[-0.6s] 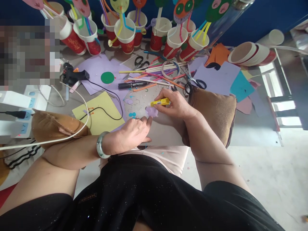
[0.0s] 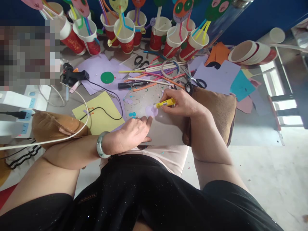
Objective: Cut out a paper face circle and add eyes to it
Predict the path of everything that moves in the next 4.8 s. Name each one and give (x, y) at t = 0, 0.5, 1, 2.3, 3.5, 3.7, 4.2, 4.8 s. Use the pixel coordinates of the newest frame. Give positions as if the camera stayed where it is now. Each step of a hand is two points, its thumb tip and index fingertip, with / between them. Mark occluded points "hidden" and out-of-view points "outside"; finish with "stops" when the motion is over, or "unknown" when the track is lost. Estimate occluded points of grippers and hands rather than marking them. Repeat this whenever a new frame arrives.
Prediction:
yellow glue bottle: (167, 103) (166, 103) (166, 102) (168, 103) (164, 86) (162, 85) (161, 84) (159, 86)
right hand: (160, 108)/(162, 105) (160, 108)/(162, 105) (161, 106)/(162, 103) (163, 107)/(165, 105) (158, 89)/(163, 84) (157, 90)/(160, 85) (157, 89)/(161, 85) (160, 87)/(164, 83)

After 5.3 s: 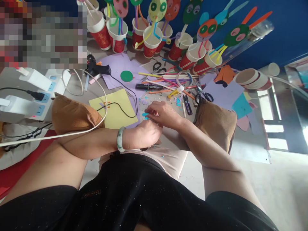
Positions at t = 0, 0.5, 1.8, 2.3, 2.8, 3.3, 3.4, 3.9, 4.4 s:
small blue paper circle: (147, 115) hidden (164, 111) (167, 108) (163, 110) (160, 112) stops
left hand: (160, 141)/(153, 128) (160, 141)/(156, 126) (160, 140)/(161, 120) stops
right hand: (147, 114)/(146, 114) (152, 112)/(152, 114) (162, 110)/(164, 107) (167, 107)/(168, 108) (165, 110)/(163, 111) (162, 112)/(160, 114) (162, 112)/(160, 114) (162, 113)/(161, 114) (161, 112)/(163, 112)

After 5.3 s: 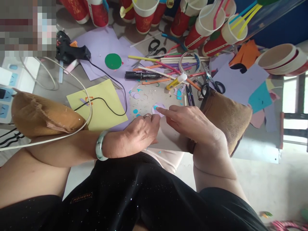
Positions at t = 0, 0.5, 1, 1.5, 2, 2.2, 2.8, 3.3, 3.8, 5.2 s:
small blue paper circle: (138, 116) (138, 116) (138, 116) (138, 116) (138, 116) (138, 116) (138, 115) (151, 112) (166, 105) (164, 112)
left hand: (156, 136)/(156, 118) (154, 138)/(159, 119) (154, 136)/(159, 119) (153, 137)/(160, 121) (152, 137)/(159, 121) (155, 137)/(158, 119) (154, 137)/(143, 134) (156, 139)/(147, 128) (157, 140)/(155, 118) (157, 140)/(156, 120)
right hand: (170, 115)/(156, 108) (169, 116)/(156, 108) (169, 116)/(156, 108) (169, 116)/(156, 109) (166, 112)/(159, 108) (160, 108)/(157, 107) (141, 115)/(138, 113) (147, 113)/(145, 114) (166, 106)/(167, 107) (162, 112)/(166, 99)

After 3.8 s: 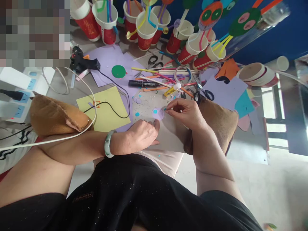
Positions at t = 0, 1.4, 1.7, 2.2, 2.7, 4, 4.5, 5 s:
small blue paper circle: (165, 109) (163, 115) stops
left hand: (157, 141)/(155, 121) (157, 141)/(156, 123) (158, 140)/(157, 123) (157, 138)/(158, 123) (157, 139)/(158, 124) (153, 139)/(161, 121) (161, 140)/(163, 120) (160, 140)/(159, 120)
right hand: (164, 110)/(166, 111) (161, 115)/(164, 104) (161, 113)/(165, 105) (161, 113)/(164, 104) (162, 112)/(163, 105) (173, 120)/(161, 115) (174, 120)/(161, 116) (172, 118)/(160, 114)

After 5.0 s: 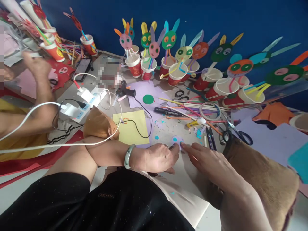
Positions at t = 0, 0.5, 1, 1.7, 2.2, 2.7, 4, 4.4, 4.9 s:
left hand: (175, 172)/(177, 150) (173, 169)/(174, 149) (169, 169)/(173, 150) (171, 171)/(174, 149) (171, 173)/(176, 149) (169, 169)/(174, 148) (179, 180)/(163, 167) (178, 179)/(166, 172) (169, 172)/(165, 171)
right hand: (192, 152)/(179, 143) (191, 156)/(180, 145) (192, 155)/(181, 144) (192, 156)/(181, 144) (191, 156)/(180, 144) (189, 155)/(180, 146) (220, 138)/(218, 138) (215, 137)/(215, 136) (215, 136)/(214, 135)

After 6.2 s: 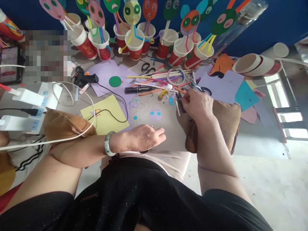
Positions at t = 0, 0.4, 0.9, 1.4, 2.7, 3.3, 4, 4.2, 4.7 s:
left hand: (151, 134)/(153, 140) (148, 129)/(151, 132) (147, 130)/(151, 132) (147, 130)/(151, 132) (150, 130)/(152, 126) stops
right hand: (183, 98)/(182, 98) (184, 98)/(183, 99) (186, 99)/(185, 99) (185, 99)/(184, 99) (191, 98)/(188, 98) (214, 78)/(242, 57) (185, 89)/(187, 90) (194, 80)/(191, 80) (194, 95)/(197, 94)

